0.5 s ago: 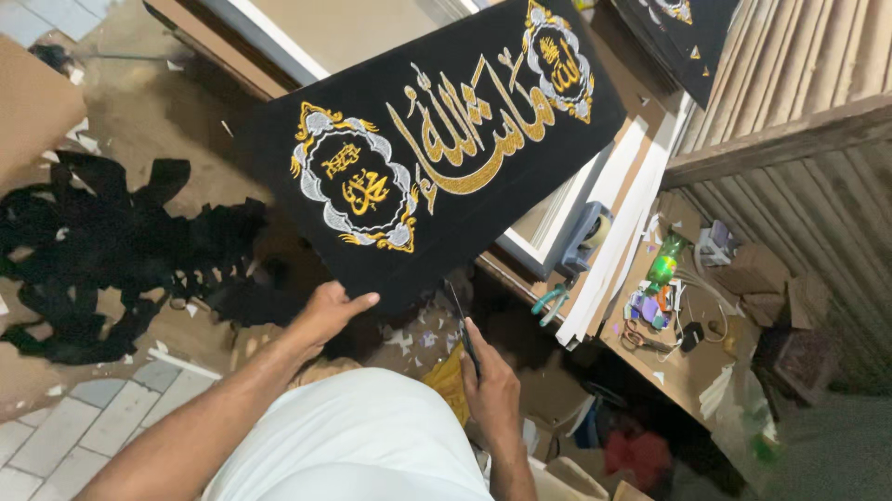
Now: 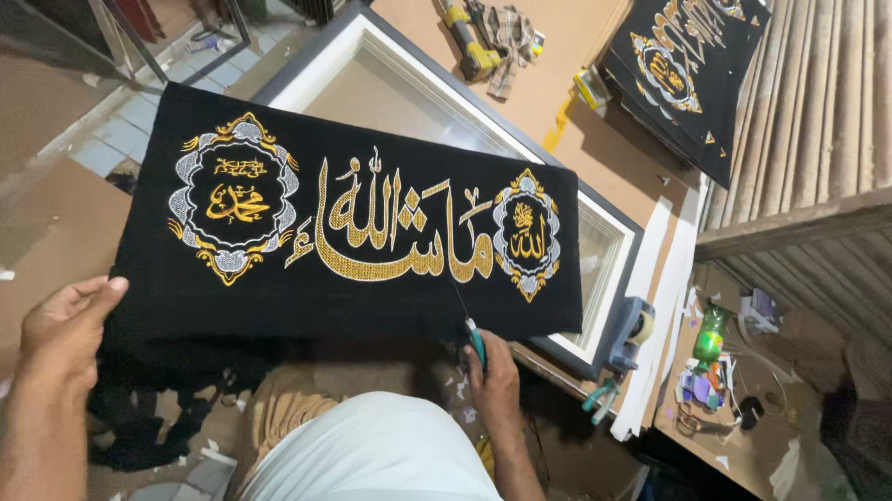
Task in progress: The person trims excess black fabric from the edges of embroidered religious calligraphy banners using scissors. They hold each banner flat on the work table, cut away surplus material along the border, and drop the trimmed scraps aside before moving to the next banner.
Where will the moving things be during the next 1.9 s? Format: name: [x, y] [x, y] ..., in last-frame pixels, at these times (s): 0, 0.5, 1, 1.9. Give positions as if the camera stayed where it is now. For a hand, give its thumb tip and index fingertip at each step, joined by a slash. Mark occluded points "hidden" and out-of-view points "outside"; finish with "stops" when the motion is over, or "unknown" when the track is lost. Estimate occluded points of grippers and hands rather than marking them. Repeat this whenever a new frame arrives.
black embroidered calligraphy banner: [379, 225] [370, 202] [376, 211] [353, 207]
teal-handled scissors: [474, 334] [469, 311] [283, 186] [192, 170]
left hand: [134, 272]/[119, 266] [130, 125]/[128, 125] [180, 157]/[190, 168] [170, 175]/[167, 174]
right hand: [472, 349]/[480, 332] [461, 320]/[482, 305] [289, 209]/[287, 172] [189, 184]/[194, 174]

